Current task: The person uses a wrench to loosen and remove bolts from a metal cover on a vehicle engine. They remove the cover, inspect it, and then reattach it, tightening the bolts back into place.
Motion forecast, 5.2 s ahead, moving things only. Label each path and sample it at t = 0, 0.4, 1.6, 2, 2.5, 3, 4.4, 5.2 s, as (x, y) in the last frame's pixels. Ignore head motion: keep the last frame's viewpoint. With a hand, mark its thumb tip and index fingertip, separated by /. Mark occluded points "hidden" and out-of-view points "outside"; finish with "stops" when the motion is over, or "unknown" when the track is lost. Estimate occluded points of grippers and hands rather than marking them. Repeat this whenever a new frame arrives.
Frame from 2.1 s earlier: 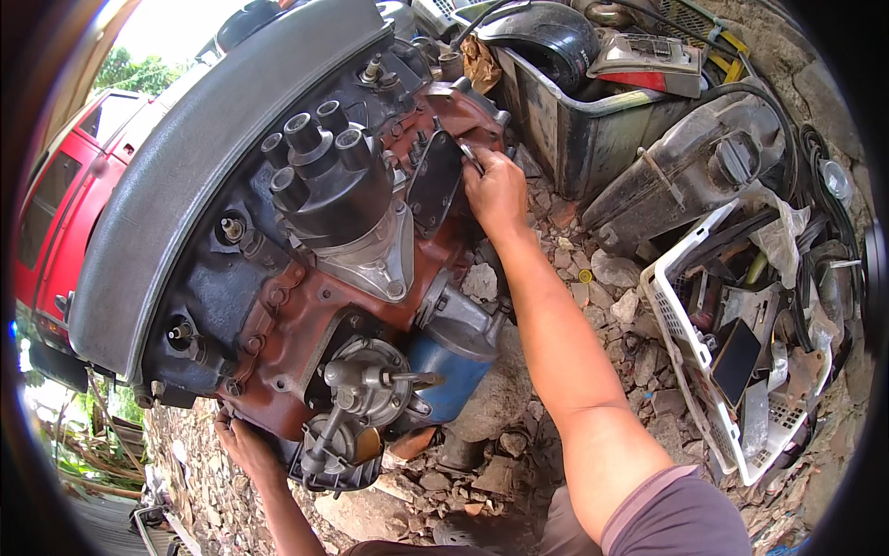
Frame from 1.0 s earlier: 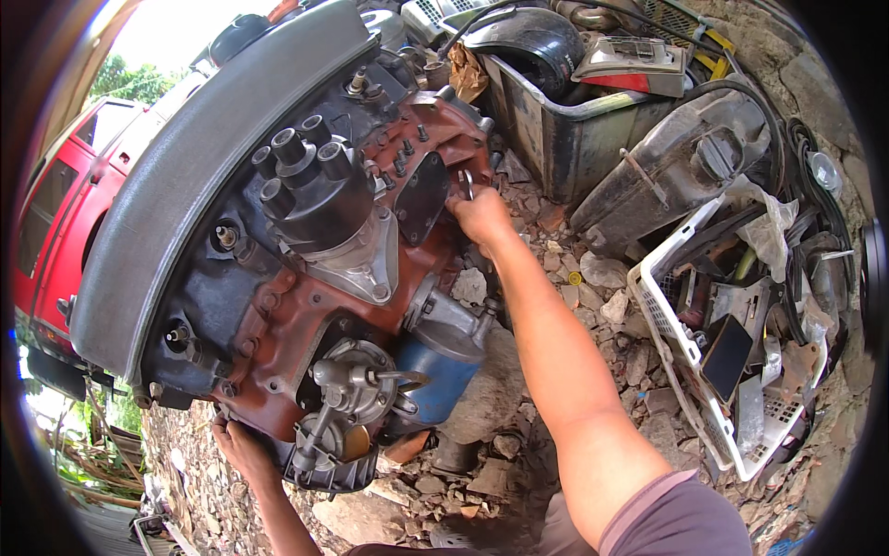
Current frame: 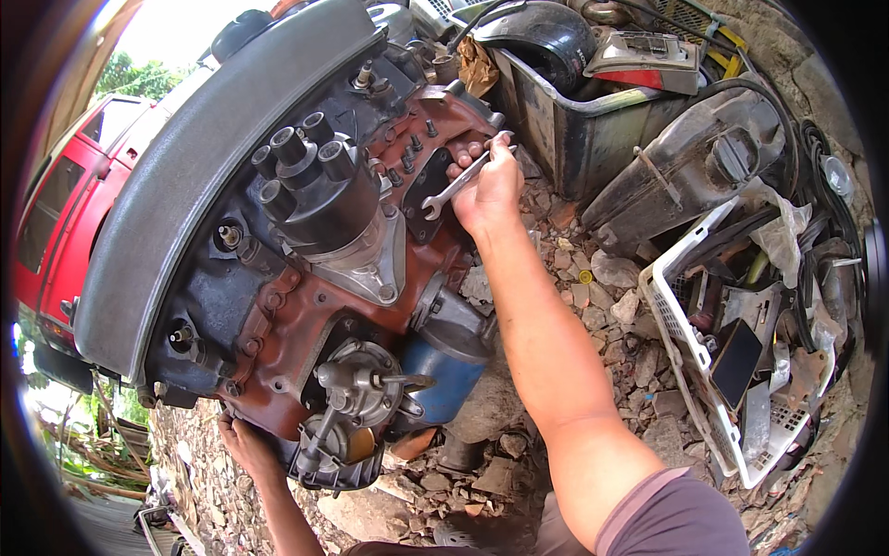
silver open-end wrench: (465, 177) (455, 181) (436, 154) (469, 154) (451, 209) (448, 196) (448, 209) (447, 217)
right hand: (500, 135)/(486, 140) (496, 143)/(478, 148) (439, 134)/(465, 104) (487, 131)/(500, 127) (469, 196)/(464, 197) (466, 176)/(468, 176) (470, 197)/(466, 196) (467, 211)/(462, 212)

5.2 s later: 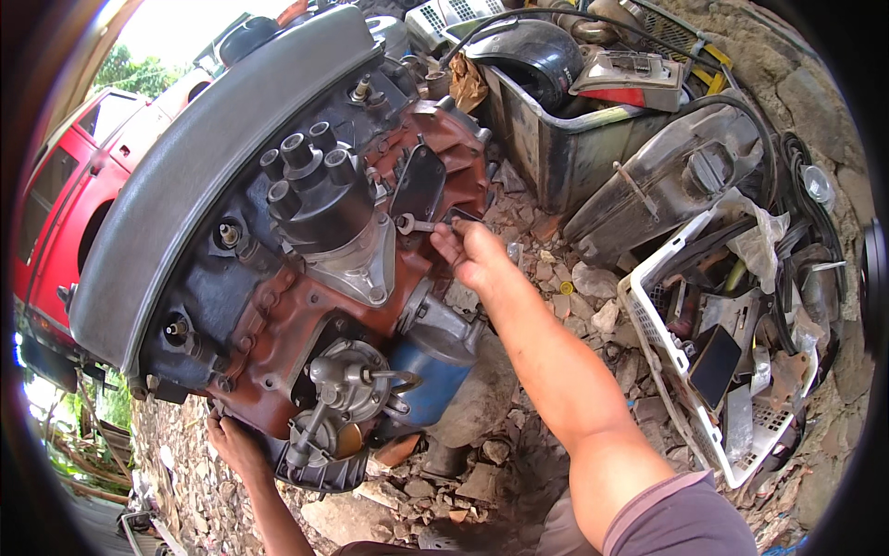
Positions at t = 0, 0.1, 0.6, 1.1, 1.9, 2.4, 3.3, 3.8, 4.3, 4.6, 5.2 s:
silver open-end wrench: (433, 227) (430, 229) (443, 215) (440, 193) (426, 173) (440, 207) (428, 167) (444, 201) (440, 193) (419, 165) (446, 194)
right hand: (453, 222)/(448, 222) (452, 222)/(447, 222) (467, 202)/(468, 204) (462, 169)/(474, 166) (440, 141)/(459, 122) (462, 187)/(465, 189) (447, 130)/(466, 110) (469, 174)/(477, 175) (463, 164)/(474, 163) (427, 144)/(440, 118) (471, 167)/(481, 164)

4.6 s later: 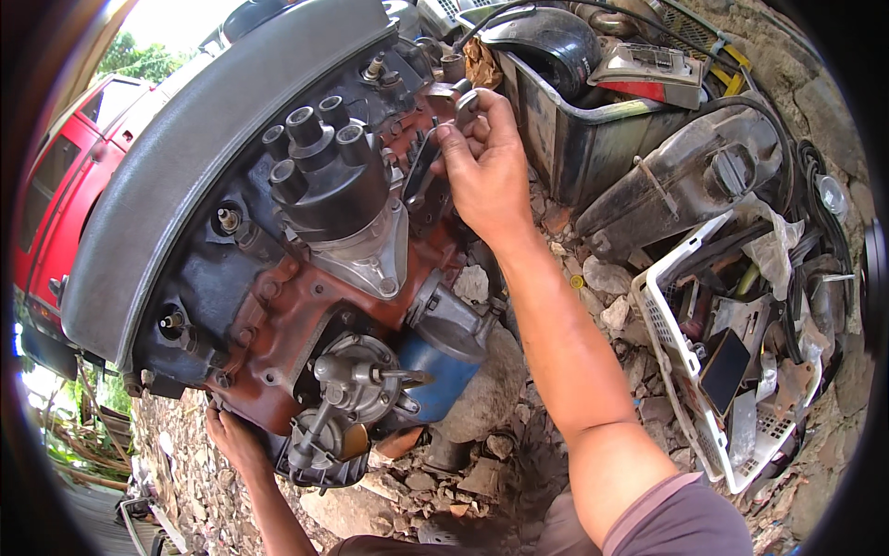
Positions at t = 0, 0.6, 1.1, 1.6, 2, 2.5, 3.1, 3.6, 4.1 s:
silver open-end wrench: (435, 150) (460, 182) (453, 167) (477, 166) (455, 190) (450, 183) (441, 152) (455, 185) (442, 155)
right hand: (444, 129)/(459, 102) (487, 155)/(497, 153) (464, 131)/(482, 114) (507, 134)/(518, 130) (481, 166)/(487, 163) (475, 156)/(484, 150) (456, 120)/(467, 100) (484, 157)/(488, 156) (452, 129)/(461, 106)

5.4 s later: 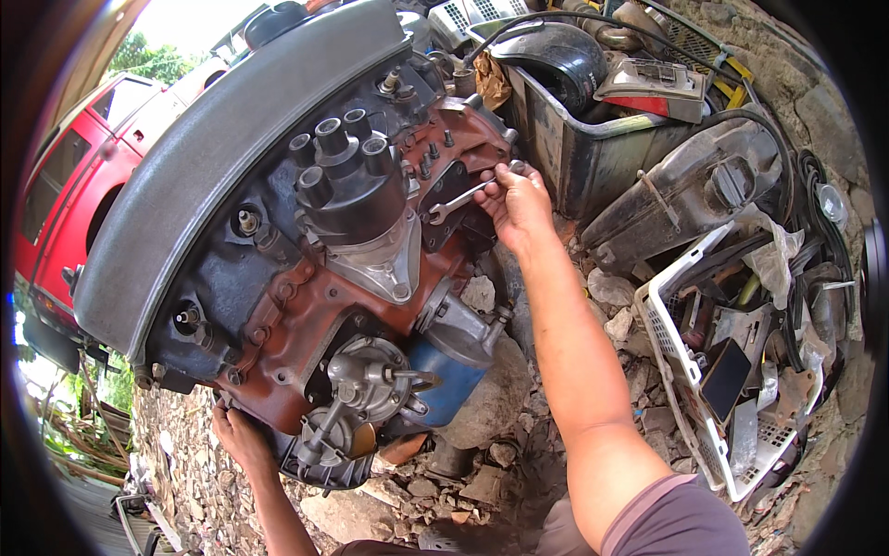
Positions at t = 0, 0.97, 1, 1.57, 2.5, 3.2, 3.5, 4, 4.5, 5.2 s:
silver open-end wrench: (474, 192) (468, 196) (467, 196) (486, 170) (493, 170) (447, 148) (479, 188) (452, 167) (476, 186) (469, 183)
right hand: (500, 167)/(506, 164) (496, 171)/(501, 168) (495, 171)/(499, 168) (511, 139)/(521, 133) (521, 139)/(531, 135) (447, 137)/(455, 108) (508, 158)/(516, 158) (456, 150)/(461, 122) (501, 154)/(506, 150) (493, 155)/(497, 140)

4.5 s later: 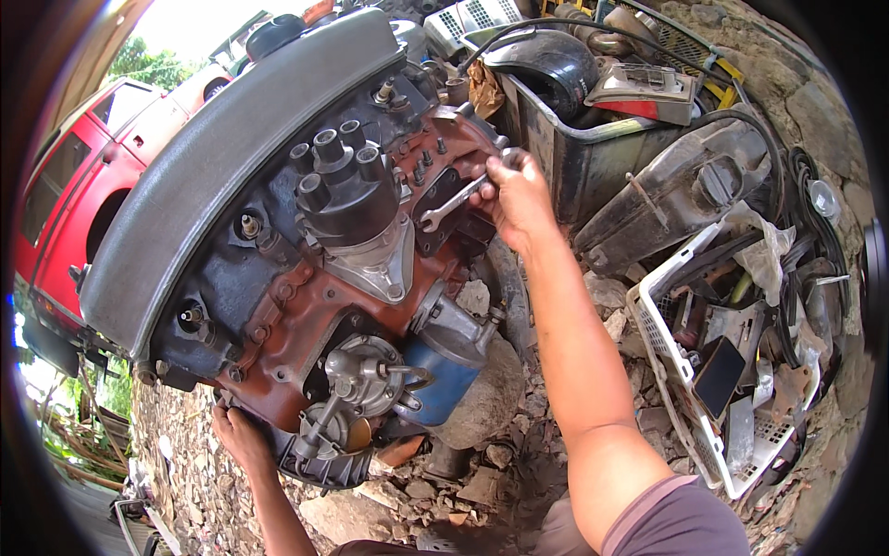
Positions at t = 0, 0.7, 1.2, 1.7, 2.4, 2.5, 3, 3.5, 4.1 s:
silver open-end wrench: (467, 192) (460, 189) (465, 192) (440, 172) (447, 208) (459, 205) (463, 203) (463, 207) (458, 210)
right hand: (491, 161)/(495, 156) (483, 162)/(487, 147) (490, 158)/(498, 151) (451, 158)/(457, 134) (423, 214)/(433, 214) (424, 212)/(436, 225) (437, 209)/(445, 220) (429, 213)/(444, 226) (425, 215)/(438, 228)

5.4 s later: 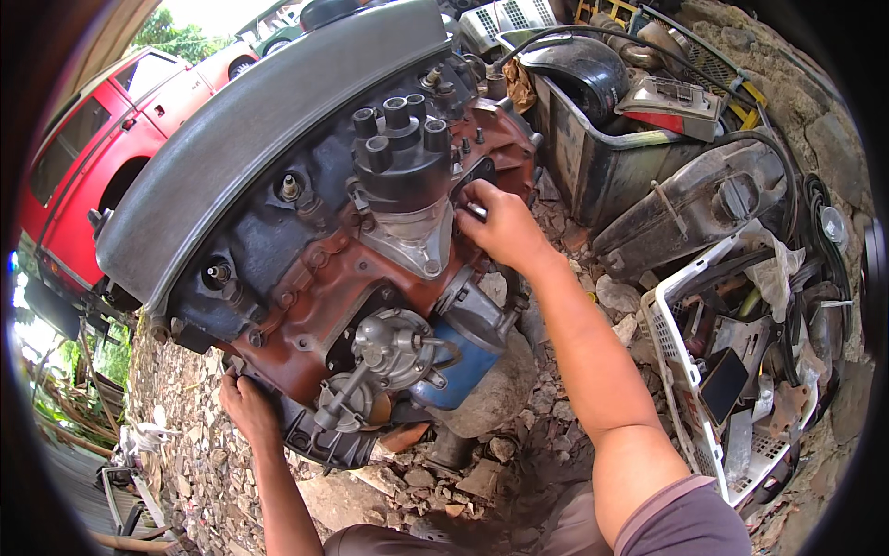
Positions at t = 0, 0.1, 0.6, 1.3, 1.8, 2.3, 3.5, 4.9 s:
silver open-end wrench: (476, 210) (490, 205) (478, 205) (519, 198) (502, 205) (514, 191) (489, 199) (495, 193)
right hand: (460, 211)/(469, 201) (460, 212)/(467, 215) (458, 210)/(468, 207) (543, 149)/(530, 144) (512, 180)/(525, 166) (526, 173)/(522, 179) (503, 186)/(502, 189) (507, 180)/(499, 182)

